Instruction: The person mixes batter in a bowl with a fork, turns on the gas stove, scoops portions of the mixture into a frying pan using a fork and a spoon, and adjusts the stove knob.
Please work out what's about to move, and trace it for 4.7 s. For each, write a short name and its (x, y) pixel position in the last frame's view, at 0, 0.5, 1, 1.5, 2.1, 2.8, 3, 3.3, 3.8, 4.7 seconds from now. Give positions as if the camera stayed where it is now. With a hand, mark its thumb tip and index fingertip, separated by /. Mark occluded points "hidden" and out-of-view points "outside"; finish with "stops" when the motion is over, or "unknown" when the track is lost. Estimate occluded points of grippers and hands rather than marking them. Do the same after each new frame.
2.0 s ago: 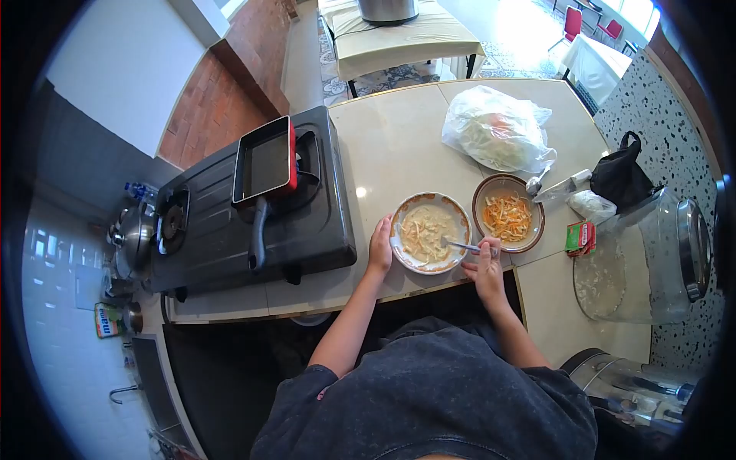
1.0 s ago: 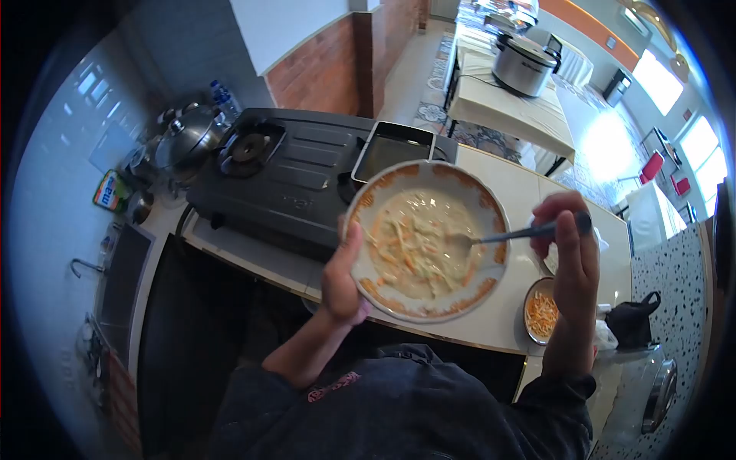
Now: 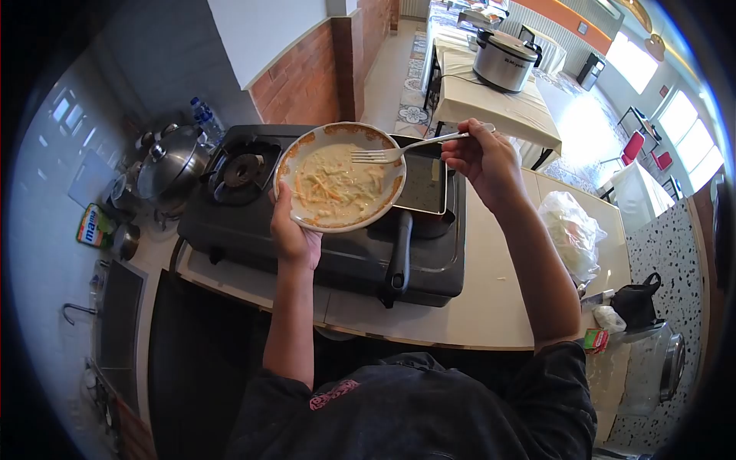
orange-rimmed white batter bowl: (339, 178) (327, 182) (324, 197) (336, 192) (322, 231) (331, 272) (335, 271) (330, 273) (326, 279) (491, 345)
metal fork: (420, 144) (473, 113) (464, 130) (435, 119) (380, 207) (387, 258) (375, 279) (379, 305) (394, 285) (534, 353)
left hand: (280, 184)/(294, 167) (273, 190)/(284, 176) (266, 206)/(280, 189) (279, 199)/(291, 184) (259, 247)/(276, 222) (263, 287)/(282, 259) (269, 287)/(284, 260) (264, 292)/(287, 262) (262, 301)/(282, 269) (445, 349)/(448, 327)
right hand: (475, 120)/(460, 128) (515, 94)/(499, 101) (514, 119)/(501, 123) (496, 104)/(481, 107) (443, 202)/(430, 194) (427, 288)/(431, 278) (408, 300)/(412, 290) (416, 320)/(420, 311) (423, 291)/(426, 268) (555, 336)/(533, 324)

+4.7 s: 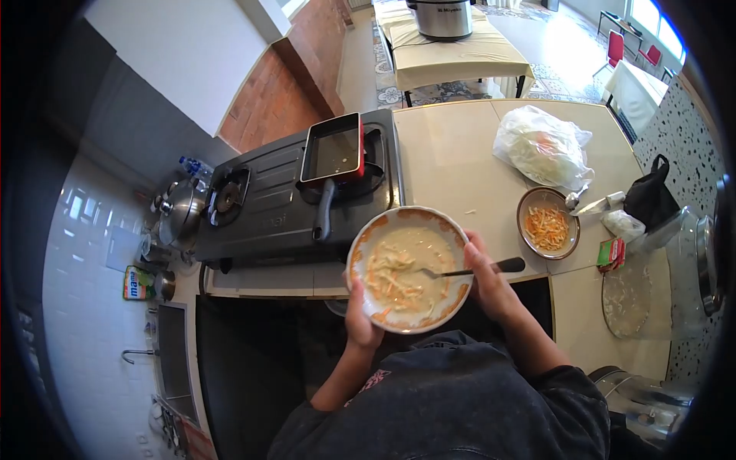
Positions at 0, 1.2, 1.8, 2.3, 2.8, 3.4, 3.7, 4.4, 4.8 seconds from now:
orange-rimmed white batter bowl: (409, 270) (460, 247) stops
metal fork: (466, 271) (494, 251) stops
black stove knob: (340, 271) (340, 271) (340, 271) (346, 259) stops
left hand: (356, 280)/(365, 262) (432, 247)/(432, 240) (431, 260)/(431, 258) (336, 264)/(350, 274) (341, 258)/(349, 271) (339, 257)/(351, 269) (338, 257)/(349, 267) (350, 258)/(347, 267) (341, 255)/(350, 268)
right hand: (469, 245)/(450, 240) (495, 234)/(490, 231) (494, 233)/(491, 232) (502, 241)/(495, 238) (501, 243)/(497, 238) (499, 244)/(496, 241) (499, 244)/(495, 242) stops

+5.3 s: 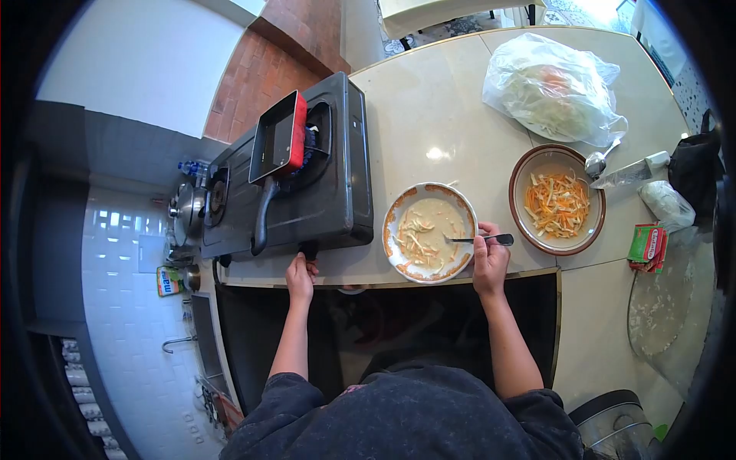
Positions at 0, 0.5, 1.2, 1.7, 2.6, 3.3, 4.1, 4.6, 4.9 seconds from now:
metal fork: (475, 240) (475, 240) (463, 240) (417, 252) (398, 246) (410, 213) (414, 224) (433, 235) (405, 250)
left hand: (299, 252)/(314, 262) (297, 252)/(314, 263) (385, 272)/(392, 263) (386, 252)/(394, 266) (380, 257)/(384, 262) stops
right hand: (476, 236)/(477, 230) (476, 237)/(475, 234) (485, 238)/(481, 230) (441, 264)/(442, 259) (413, 253)/(414, 250) (423, 215)/(428, 215) (430, 239)/(431, 234) (463, 237)/(456, 238) (418, 254)/(421, 252)

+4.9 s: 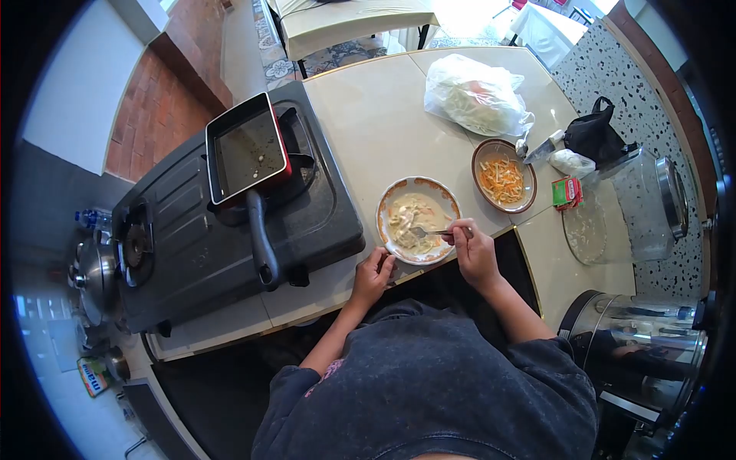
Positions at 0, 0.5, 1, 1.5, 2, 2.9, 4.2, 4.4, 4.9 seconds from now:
metal fork: (438, 232) (460, 223) (452, 210) (445, 209) (429, 202) (451, 228) (452, 220) (448, 228) (448, 222)
right hand: (456, 230)/(453, 229) (479, 208)/(474, 215) (477, 204)/(471, 204) (466, 209)/(464, 208) (449, 212)/(442, 208) (472, 227)/(466, 226) (481, 210)/(474, 213) (473, 220)/(468, 222) (472, 223)/(469, 222)

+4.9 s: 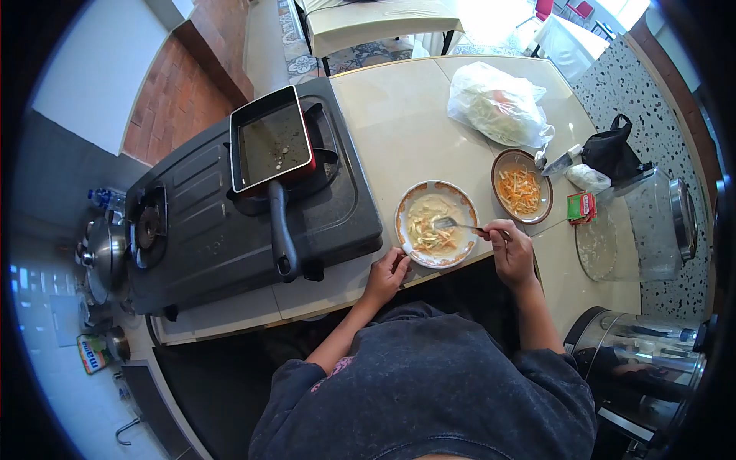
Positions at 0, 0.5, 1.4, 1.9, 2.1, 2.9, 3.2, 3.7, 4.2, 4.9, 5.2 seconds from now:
orange-rimmed white batter bowl: (436, 224) (436, 225) (437, 224) (435, 224) (436, 224) (400, 174) (285, 204) (214, 231) (210, 237) (205, 241) hidden
metal fork: (468, 227) (469, 225) (476, 222) (482, 217) (474, 218) (475, 118) (367, 61) (204, 162) (218, 146) (235, 131) (225, 111)
left hand: (407, 259)/(407, 258) (407, 259)/(407, 258) (409, 259)/(407, 259) (404, 243)/(400, 232) (406, 230)/(399, 219) (317, 218)/(335, 181) (196, 289)/(224, 221) (163, 310)/(179, 254) (168, 310)/(175, 262) (161, 315)/(176, 261) unknown
right hand: (491, 230)/(488, 229) (487, 232)/(486, 229) (493, 225)/(493, 222) (509, 201)/(501, 205) (501, 200)/(493, 203) (507, 72)/(488, 83) outside (180, 84)/(197, 101) (201, 90)/(218, 108) (246, 56)/(242, 77) (248, 30)/(242, 56)

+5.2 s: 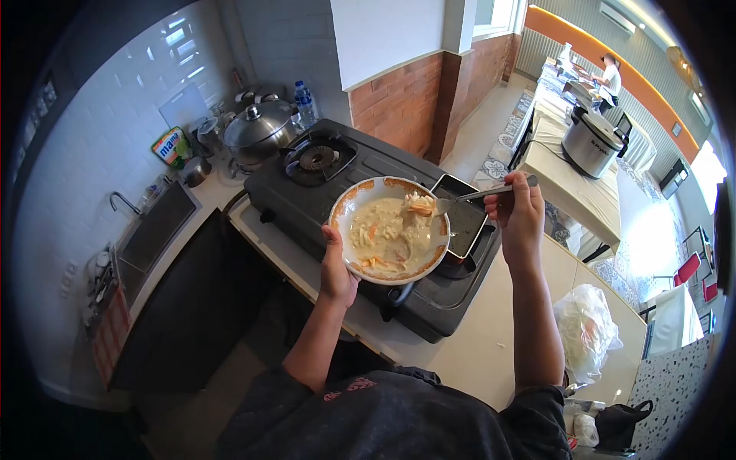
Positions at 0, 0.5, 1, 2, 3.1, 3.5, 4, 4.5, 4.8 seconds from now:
orange-rimmed white batter bowl: hidden hidden hidden (385, 225) (385, 221) (385, 214) (382, 207) (386, 201) (391, 195)
metal fork: (471, 195) (464, 195) (459, 202) (455, 214) (456, 203) (460, 200) (497, 208) (486, 211) (479, 218)
right hand: (522, 174)/(505, 179) (518, 171)/(502, 176) (510, 175)/(494, 180) (484, 192)/(472, 200) (499, 183)/(485, 188) (503, 184)/(490, 188) (536, 199)/(523, 201) (494, 204)/(496, 202) (492, 213)/(495, 211)

